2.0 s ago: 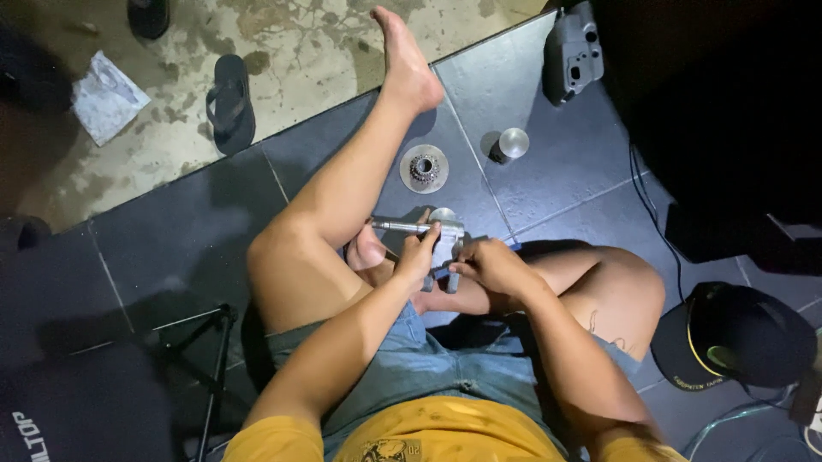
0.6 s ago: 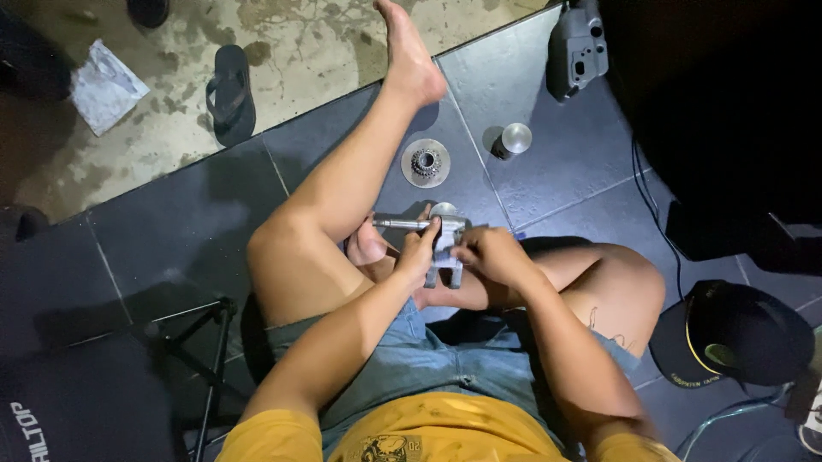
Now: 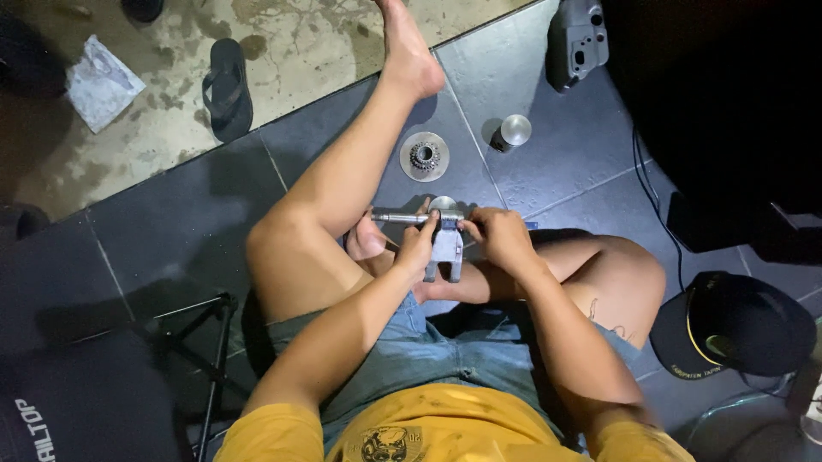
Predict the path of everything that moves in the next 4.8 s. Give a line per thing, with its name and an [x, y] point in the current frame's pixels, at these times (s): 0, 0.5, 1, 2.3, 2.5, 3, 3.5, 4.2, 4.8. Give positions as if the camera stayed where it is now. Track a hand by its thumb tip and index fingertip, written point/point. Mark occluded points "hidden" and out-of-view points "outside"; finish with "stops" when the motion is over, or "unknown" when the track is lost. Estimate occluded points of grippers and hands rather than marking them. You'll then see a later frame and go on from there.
blue toothbrush: [488, 225] [485, 230] [482, 231] [483, 238] [485, 230] [484, 236] [478, 252] [488, 228] [488, 230]
left hand: [438, 205]/[431, 200] [438, 211]/[429, 199] [441, 213]/[433, 200] [439, 212]/[430, 199] [436, 210]/[430, 202] [441, 210]/[433, 200] [439, 213]/[431, 202] [450, 229]/[431, 200] [449, 229]/[431, 199]
right hand: [461, 223]/[469, 229] [457, 231]/[466, 232] [457, 234]/[467, 235] [453, 241]/[464, 240] [459, 230]/[470, 235] [456, 241]/[465, 241] [456, 260]/[462, 262] [763, 197]/[803, 215] [763, 246]/[721, 232]

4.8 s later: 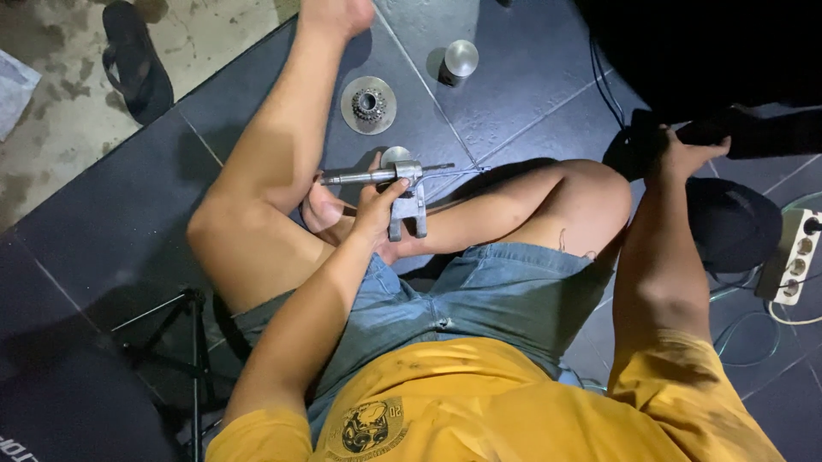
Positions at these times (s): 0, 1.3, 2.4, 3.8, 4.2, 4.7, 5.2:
blue toothbrush: [447, 175] [444, 188] [449, 199] [436, 201] [451, 183] [445, 165] [434, 157]
left hand: [405, 181]/[382, 151] [418, 174]/[403, 161] [397, 180]/[394, 166] [393, 163]/[388, 152] [414, 179]/[389, 150] [405, 183]/[384, 156] [402, 183]/[382, 155]
right hand: [728, 143]/[687, 136] [435, 218]/[435, 173] [425, 204]/[435, 205] [411, 212]/[426, 203] [416, 194]/[431, 183] [659, 163]/[686, 128] [654, 159]/[697, 127]

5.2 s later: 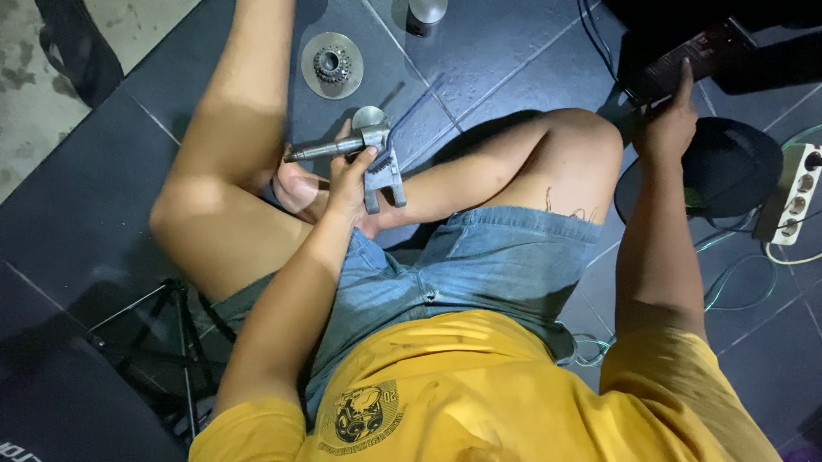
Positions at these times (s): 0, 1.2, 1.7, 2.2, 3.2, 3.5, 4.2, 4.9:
forked metal part with steel shaft: [378, 154] [378, 156] [379, 157] [374, 158] [396, 165] [399, 165] stops
blue toothbrush: [405, 118] [420, 98] [409, 141] [433, 147] [428, 148] [399, 122] [395, 124] [376, 119]
left hand: [373, 149]/[349, 120] [366, 146]/[351, 120] [359, 138]/[351, 120] [354, 125]/[361, 127] [378, 137]/[373, 130] [381, 145]/[368, 143] [385, 145]/[381, 150] [383, 149]/[381, 151]
right hand: [644, 100]/[691, 59] [414, 104]/[410, 91] [406, 145]/[399, 145] [400, 158]/[409, 154] [407, 159]/[415, 146] [371, 130]/[381, 116] [359, 134]/[359, 116] [374, 110]/[380, 114]

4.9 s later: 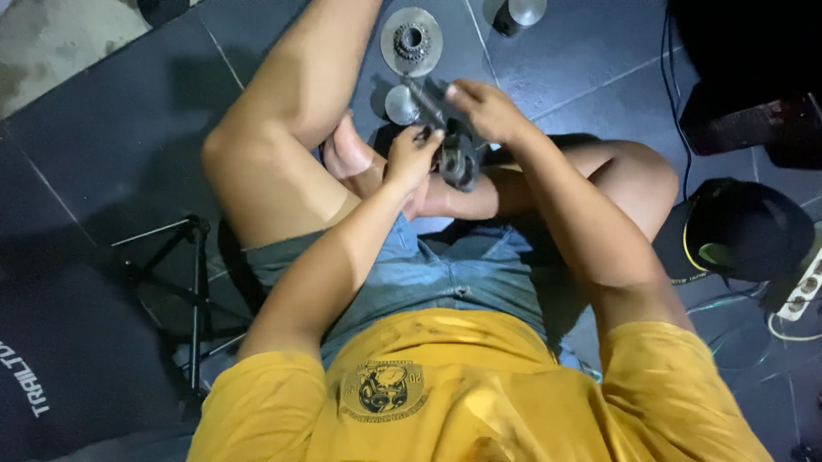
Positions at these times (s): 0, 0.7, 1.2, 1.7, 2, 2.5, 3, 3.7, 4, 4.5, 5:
forked metal part with steel shaft: [455, 149] [456, 148] [437, 145] [442, 143] [429, 141] stops
blue toothbrush: [443, 98] [451, 81] [398, 105] [462, 103] [461, 99] [458, 99] [480, 152] [492, 141] [478, 153] [492, 145] [469, 163]
left hand: [439, 130]/[434, 132] [446, 166]/[434, 131] [429, 163]/[422, 135] [429, 158]/[431, 139] [419, 153]/[418, 139] [428, 160]/[422, 137] [389, 132]/[379, 120] [387, 131]/[391, 115] [381, 128]/[390, 113] [385, 136]/[384, 118] [391, 137]/[385, 116]
right hand: [447, 88]/[446, 94] [444, 90]/[435, 86] [405, 115]/[392, 109] [438, 111]/[454, 120] [439, 127]/[440, 114] [431, 105]/[437, 104] [457, 161]/[464, 157] [457, 148]/[469, 148] [449, 165]/[461, 161] [454, 149]/[472, 151] [442, 174]/[452, 167]

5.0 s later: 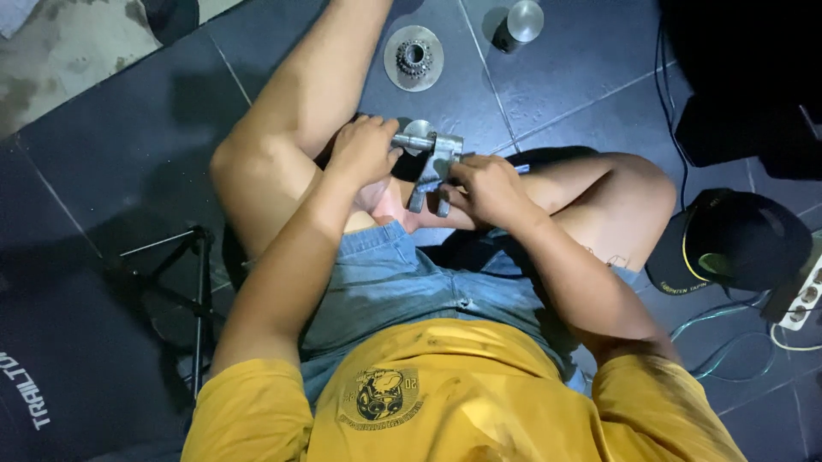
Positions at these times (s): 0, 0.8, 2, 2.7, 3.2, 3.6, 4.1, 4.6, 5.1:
blue toothbrush: [473, 178] [492, 161] [487, 158] [494, 168] [478, 181] [488, 173] [488, 167] [493, 165] [486, 170]
left hand: [397, 153]/[392, 133] [400, 151]/[391, 136] [403, 150]/[393, 137] [410, 144]/[391, 136] [411, 146]/[392, 139] [419, 160]/[413, 136] [422, 115]/[417, 85] [362, 149]/[361, 126] [436, 139]/[436, 99]
right hand: [446, 189]/[457, 182] [456, 156]/[470, 160] [453, 174]/[464, 162] [461, 169]/[469, 165] [445, 191]/[459, 185] [457, 188]/[461, 175] [454, 170]/[465, 171] [459, 167]/[467, 166] [457, 176]/[461, 171]

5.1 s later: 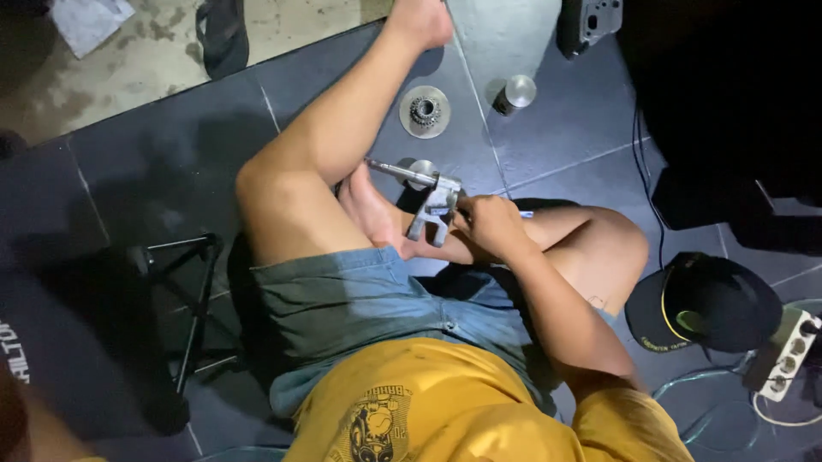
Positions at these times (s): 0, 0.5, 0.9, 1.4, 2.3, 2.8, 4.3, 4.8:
blue toothbrush: [483, 213] [491, 203] [491, 197] [481, 214] [470, 218] [487, 209] [469, 223] [480, 211]
left hand: [439, 169]/[442, 139] [402, 178]/[412, 152] [412, 194]/[409, 168] [412, 184]/[405, 171] stops
right hand: [456, 215]/[460, 212] [460, 200]/[470, 203] [462, 194]/[473, 199] [450, 211]/[461, 214] [442, 217]/[452, 219] [455, 202]/[466, 205] [442, 221]/[453, 223] [450, 211]/[459, 212]

